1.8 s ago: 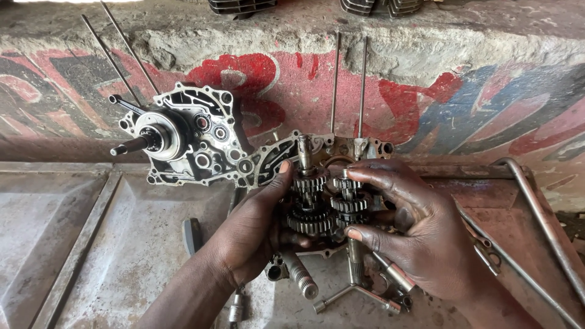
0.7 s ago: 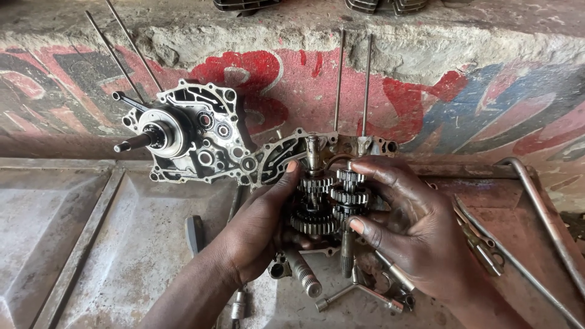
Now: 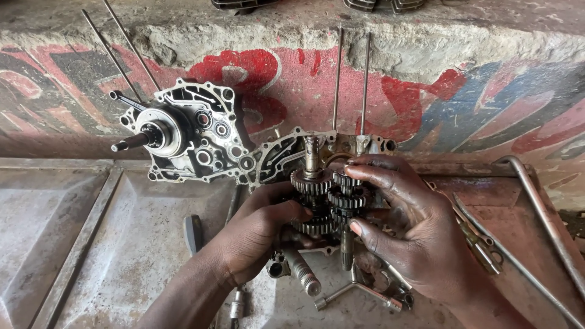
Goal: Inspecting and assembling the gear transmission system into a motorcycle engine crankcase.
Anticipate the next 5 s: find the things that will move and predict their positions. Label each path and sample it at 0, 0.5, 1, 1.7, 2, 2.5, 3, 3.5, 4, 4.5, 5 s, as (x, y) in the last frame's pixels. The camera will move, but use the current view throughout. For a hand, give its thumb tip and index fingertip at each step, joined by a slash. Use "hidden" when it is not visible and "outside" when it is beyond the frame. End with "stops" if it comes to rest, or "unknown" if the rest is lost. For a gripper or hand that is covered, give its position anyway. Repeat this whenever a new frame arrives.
left hand: (309, 217)/(321, 204) (320, 209)/(328, 180) (317, 203)/(327, 193) (314, 195)/(323, 202) (317, 208)/(326, 199) (315, 207)/(326, 195) (307, 195)/(319, 197) (306, 200)/(313, 192) (310, 202)/(309, 191) (308, 205)/(319, 195) (311, 210)/(324, 195)

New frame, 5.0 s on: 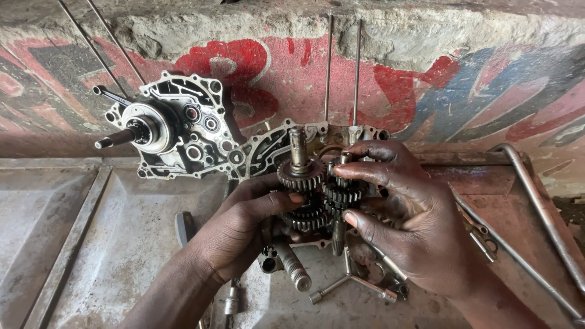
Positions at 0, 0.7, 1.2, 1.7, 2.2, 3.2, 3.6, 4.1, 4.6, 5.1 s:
transmission shaft with large gears: (303, 190) (308, 187) (308, 189) (310, 185) (309, 186) (312, 184) (310, 181) (309, 179) (309, 178) (313, 181)
splined transmission shaft with small gears: (342, 201) (343, 199) (345, 199) (345, 199) (345, 199) (348, 199) (352, 202) (355, 215) (353, 214) (352, 219)
left hand: (301, 204)/(315, 188) (302, 212)/(312, 188) (307, 208)/(320, 168) (305, 204)/(313, 184) (305, 206)/(308, 183) (302, 200)/(295, 180) (301, 196)/(300, 179) (299, 193)/(298, 179) (300, 193)/(298, 179) (302, 196)/(308, 181)
right hand: (345, 215)/(335, 174) (350, 212)/(340, 170) (352, 211)/(343, 170) (350, 211)/(343, 169) (350, 212)/(341, 172) (354, 209)/(349, 168) (369, 208)/(368, 157) (380, 216)/(370, 160) (375, 219)/(370, 163) (367, 220)/(365, 174)

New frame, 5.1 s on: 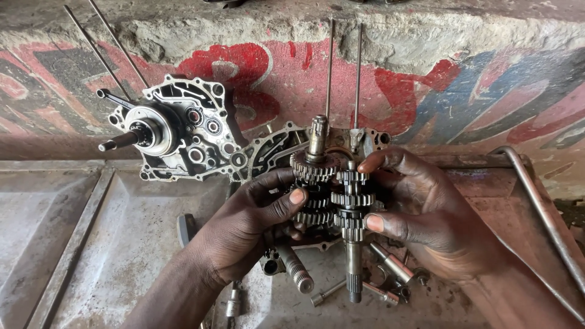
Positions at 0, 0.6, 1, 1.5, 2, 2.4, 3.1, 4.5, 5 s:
splined transmission shaft with small gears: (353, 221) (355, 220) (353, 220) (352, 201) (351, 205) (347, 202) (345, 203) stops
left hand: (303, 198)/(309, 184) (312, 202)/(324, 187) (310, 196)/(323, 189) (307, 190)/(321, 187) (312, 195)/(323, 197) (307, 190)/(320, 191) (310, 192)/(315, 197) (296, 178)/(306, 197) (295, 176)/(304, 194)
right hand: (367, 222)/(365, 176) (373, 219)/(370, 171) (371, 220)/(368, 171) (360, 209)/(363, 161) (357, 208)/(354, 162) (354, 217)/(349, 156) (347, 217)/(342, 161) (346, 219)/(351, 164) (344, 223)/(357, 167)

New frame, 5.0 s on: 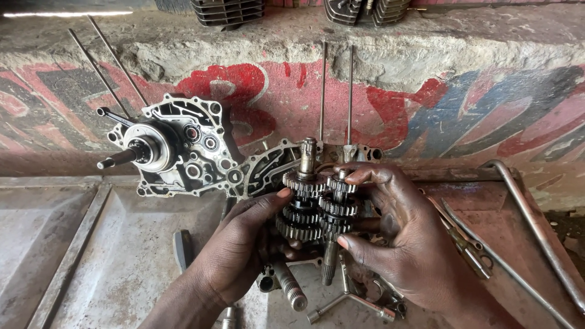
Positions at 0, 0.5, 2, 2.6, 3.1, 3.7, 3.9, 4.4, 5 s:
left hand: (291, 193)/(300, 211) (290, 192)/(305, 214) (296, 203)/(305, 201) (296, 203)/(305, 200) (297, 202)/(307, 197) (297, 203)/(310, 194) (294, 231)/(309, 197) (297, 225)/(312, 209) (298, 224)/(315, 210)
right hand: (339, 240)/(350, 184) (339, 239)/(336, 177) (335, 244)/(328, 188) (334, 239)/(331, 186) (335, 242)/(327, 188) (335, 241)/(327, 189) (338, 240)/(329, 184) (334, 240)/(331, 177) (335, 238)/(328, 177)

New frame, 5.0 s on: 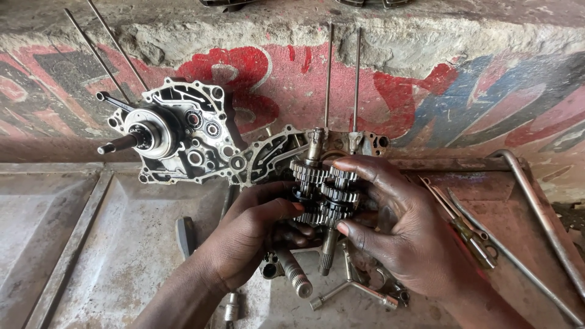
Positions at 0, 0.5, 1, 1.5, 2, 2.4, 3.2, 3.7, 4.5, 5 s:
left hand: (302, 211)/(319, 197) (297, 211)/(313, 201) (299, 204)/(311, 196) (306, 195)/(311, 186) (305, 194)/(311, 186) (305, 195)/(309, 186) (304, 194)/(311, 185) (305, 196)/(311, 189) (308, 195)/(315, 191) (307, 194)/(317, 190)
right hand: (340, 225)/(333, 163) (336, 228)/(330, 167) (336, 231)/(334, 167) (338, 228)/(337, 162) (337, 228)/(334, 162) (349, 202)/(335, 158) (346, 204)/(347, 155) (351, 200)/(350, 161) stops

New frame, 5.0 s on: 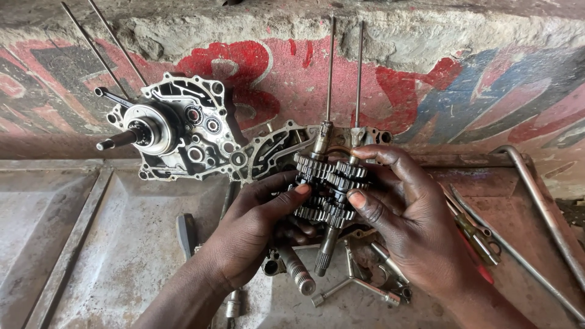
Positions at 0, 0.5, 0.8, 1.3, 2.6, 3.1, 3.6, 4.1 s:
transmission shaft with large gears: (311, 184) (312, 183) (312, 184) (312, 183) (303, 196) (288, 179) (249, 163) (270, 170)
splined transmission shaft with small gears: (338, 208) (337, 209) (338, 209) (338, 207) (335, 209) (352, 199) (367, 203) (370, 195)
left hand: (308, 189)/(319, 186) (309, 188)/(319, 189) (309, 188)/(320, 187) (309, 189)/(321, 186) (288, 173)/(320, 173) (265, 154)/(312, 160) (222, 138)/(258, 137) (241, 160)/(274, 150)
right hand: (353, 197)/(355, 159) (353, 197)/(356, 159) (352, 197)/(355, 158) (350, 198)/(345, 162) (342, 217)/(335, 192) (370, 188)/(371, 155) (368, 194)/(376, 162) (355, 201)/(354, 172)

